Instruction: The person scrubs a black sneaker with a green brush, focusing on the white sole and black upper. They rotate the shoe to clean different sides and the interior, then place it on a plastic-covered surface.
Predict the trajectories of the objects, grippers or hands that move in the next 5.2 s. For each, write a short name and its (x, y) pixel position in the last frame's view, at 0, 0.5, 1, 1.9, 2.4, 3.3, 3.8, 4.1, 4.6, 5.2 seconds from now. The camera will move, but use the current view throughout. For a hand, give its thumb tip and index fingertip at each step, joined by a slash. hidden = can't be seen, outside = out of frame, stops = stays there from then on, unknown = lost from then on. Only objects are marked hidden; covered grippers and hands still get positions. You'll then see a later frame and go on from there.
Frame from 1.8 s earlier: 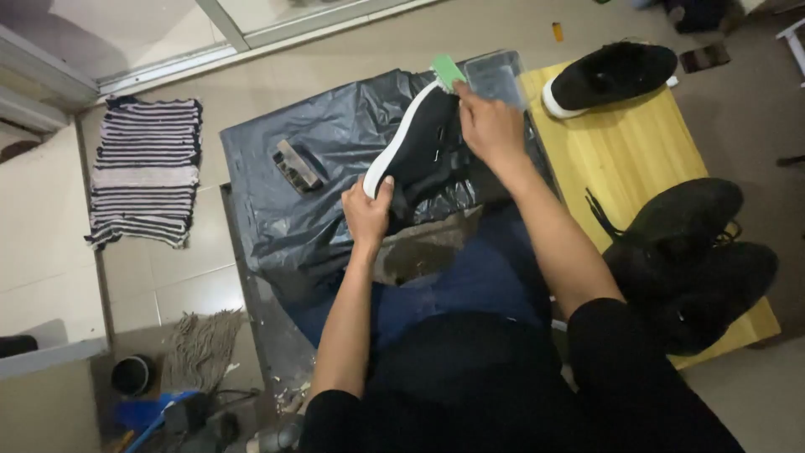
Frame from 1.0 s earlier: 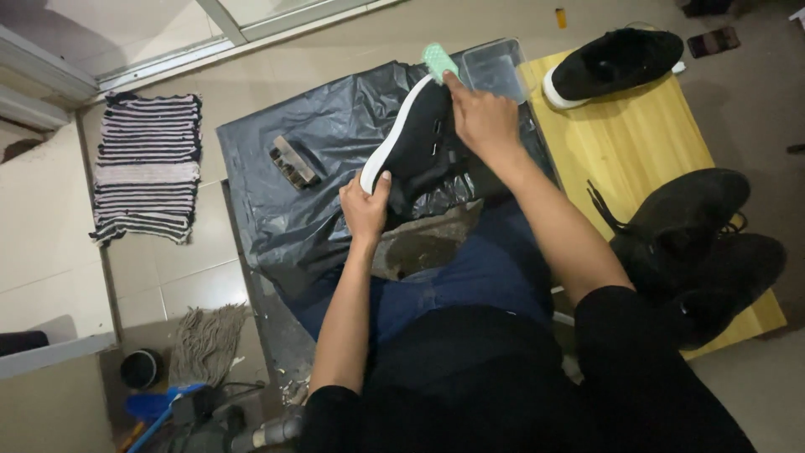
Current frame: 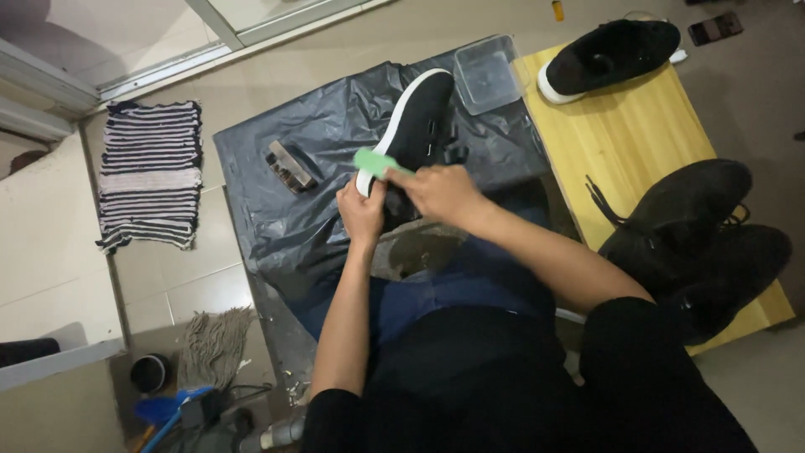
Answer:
black sneaker with white sole: (411, 131) (409, 136) (408, 142) (409, 138) (406, 142) (411, 139) (411, 131) (415, 140) (407, 149) (402, 165)
green scrub brush: (381, 166) (426, 80) (434, 80) (440, 71) (413, 101) (441, 65) (392, 141) (446, 74) (390, 159) (417, 88)
left hand: (383, 179)/(371, 188) (385, 177)/(372, 186) (381, 179)/(370, 174) (385, 178)/(372, 182) (384, 178)/(371, 184) (385, 178)/(371, 179) (385, 179)/(372, 184) (389, 177)/(375, 184) (388, 198)/(363, 193) (385, 204)/(363, 198)
right hand: (408, 187)/(389, 175) (435, 116)/(434, 114) (449, 110)/(436, 84) (450, 106)/(441, 86) (435, 134)/(417, 113) (468, 94)/(447, 69) (415, 158)/(401, 148) (465, 99)/(454, 84) (404, 173)/(385, 159) (424, 113)/(415, 110)

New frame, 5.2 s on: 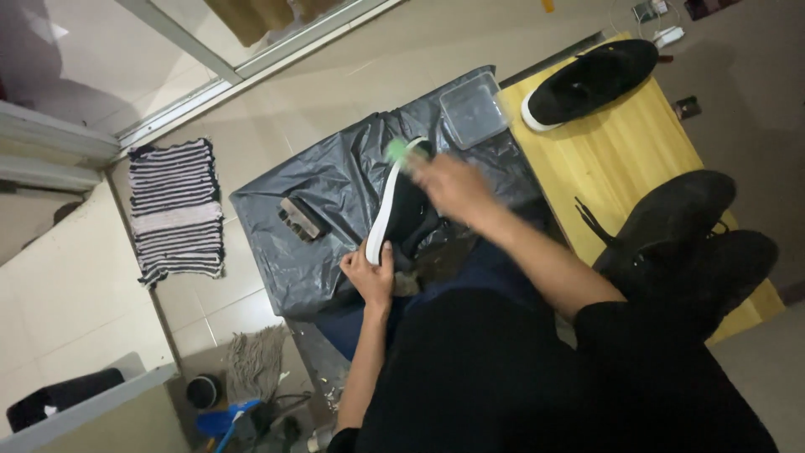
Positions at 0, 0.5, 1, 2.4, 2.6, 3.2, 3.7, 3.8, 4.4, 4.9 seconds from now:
black sneaker with white sole: (402, 205) (404, 201) (398, 197) (395, 189) (395, 189) (394, 196) (399, 198) (401, 197) (406, 200) (408, 192)
green scrub brush: (405, 156) (418, 136) (390, 208) (380, 208) (381, 207) (395, 145) (403, 128) (406, 123) (401, 151) (380, 229)
right hand: (413, 179)/(406, 172) (429, 157)/(418, 148) (415, 227)/(389, 217) (394, 222)/(378, 219) (400, 219)/(380, 214) (409, 167)/(403, 166) (417, 148)/(398, 136) (421, 140)/(403, 129) (416, 172)/(398, 164) (404, 242)/(382, 236)

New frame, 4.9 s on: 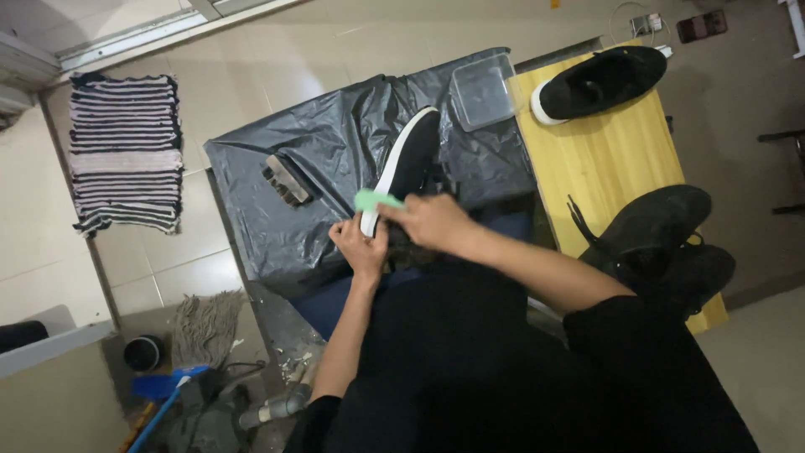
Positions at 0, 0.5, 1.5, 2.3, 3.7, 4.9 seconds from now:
black sneaker with white sole: (405, 169) (402, 175) (406, 169) (406, 169) (402, 179) (384, 143)
green scrub brush: (379, 203) (420, 114) (375, 221) (379, 213) (410, 134) (417, 126)
left hand: (385, 217)/(366, 212) (387, 216)/(368, 209) (378, 224)/(364, 219) (380, 223)/(367, 222) (385, 218)/(364, 212) (376, 184)/(388, 189)
right hand: (402, 220)/(379, 211) (434, 146)/(421, 138) (396, 233)/(375, 227) (402, 228)/(381, 221) (427, 167)/(419, 163) (400, 164)/(417, 117)

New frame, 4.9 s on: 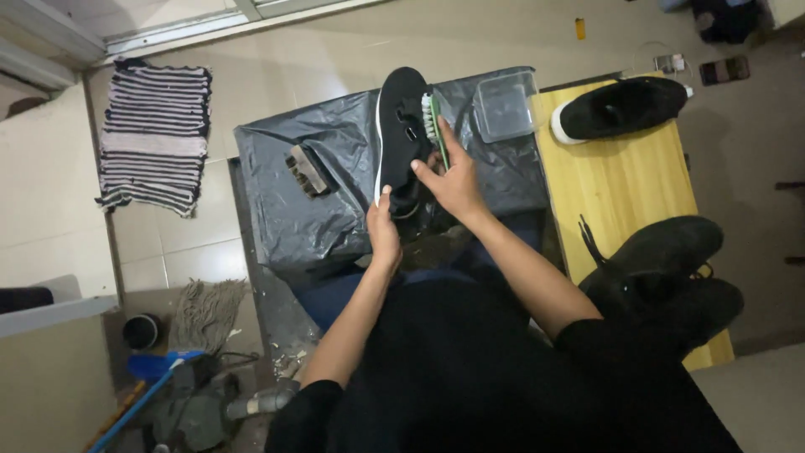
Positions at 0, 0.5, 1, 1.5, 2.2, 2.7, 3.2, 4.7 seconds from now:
black sneaker with white sole: (402, 141) (394, 159) (396, 161) (401, 158) (403, 159) (406, 163) (405, 162) (401, 157)
green scrub brush: (435, 128) (424, 139) (434, 122) (438, 129) (431, 123) (493, 114) (507, 118) (409, 178)
left hand: (391, 179)/(402, 186) (389, 199)/(369, 196) (375, 167)/(358, 149) (394, 177)/(389, 149) (405, 178)/(403, 176) (400, 156)/(405, 147) (424, 145)/(419, 134) (427, 133)/(413, 122)
right hand: (415, 163)/(436, 119) (415, 175)/(442, 123) (427, 155)/(442, 117) (427, 154)/(443, 127) (431, 144)/(440, 124) (486, 143)/(499, 111) (516, 132)/(515, 121) (432, 205)/(418, 188)

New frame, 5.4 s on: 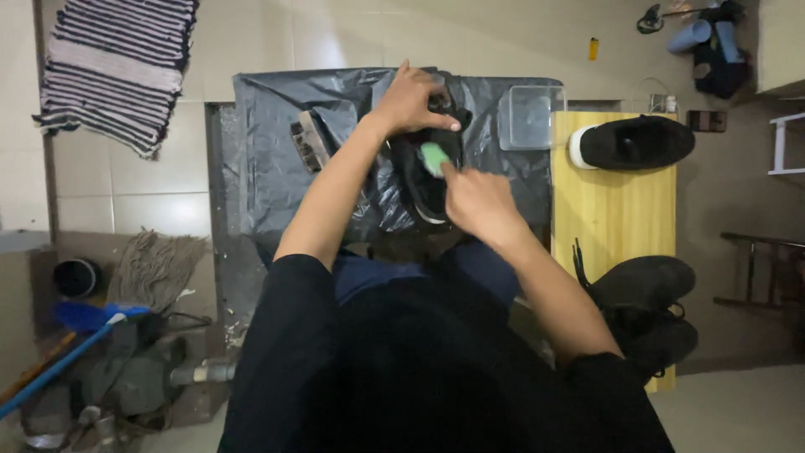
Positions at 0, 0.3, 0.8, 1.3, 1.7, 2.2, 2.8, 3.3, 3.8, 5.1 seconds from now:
green scrub brush: (436, 161) (425, 157) (426, 150) (426, 156) (417, 141) (423, 153) (426, 155) (431, 168) (426, 183) (439, 173)
left hand: (459, 129)/(440, 103) (463, 124)/(445, 122) (459, 123)/(447, 108) (397, 146)/(380, 125) (400, 141)/(382, 128) (403, 139)/(377, 111) (394, 137)/(376, 109) (399, 137)/(380, 111) (397, 113)/(411, 83) (401, 133)/(410, 85)
right hand: (457, 187)/(447, 165) (436, 185)/(426, 161) (437, 178)/(428, 147) (445, 185)/(435, 170) (433, 177)/(423, 150) (439, 187)/(430, 157) (439, 182)/(428, 152) (449, 200)/(437, 171) (448, 210)/(432, 189) (458, 202)/(445, 175)

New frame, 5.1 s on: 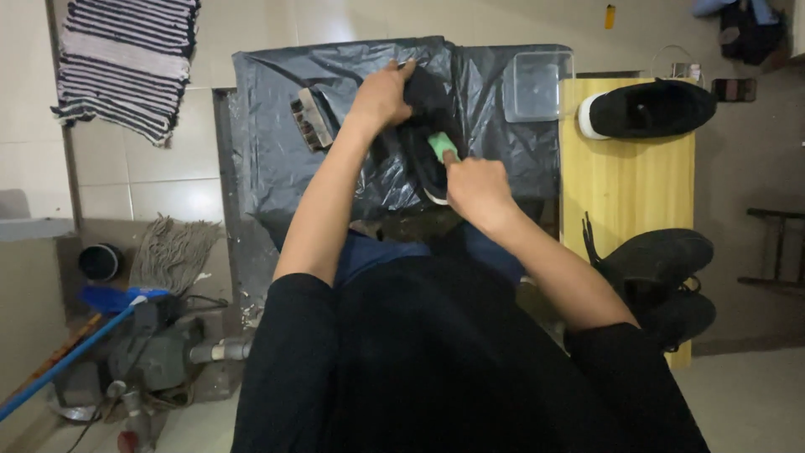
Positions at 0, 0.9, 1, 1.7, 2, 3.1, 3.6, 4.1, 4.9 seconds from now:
green scrub brush: (443, 148) (433, 132) (440, 137) (445, 137) (446, 152) (458, 166) (443, 137) (432, 144) (444, 166)
left hand: (404, 109)/(412, 60) (412, 111)/(411, 64) (436, 120)/(410, 58) (447, 117)/(446, 100) (439, 121)/(432, 109) (285, 96)/(273, 69) (277, 129)/(254, 104) (382, 122)/(387, 91) (432, 120)/(426, 91)
right hand: (462, 178)/(449, 151) (447, 156)/(438, 132) (444, 152)/(432, 126) (464, 165)/(450, 139) (462, 185)/(450, 157) (475, 188)/(472, 155) (460, 162)/(465, 151) (452, 172)/(443, 153) (459, 191)/(452, 175)

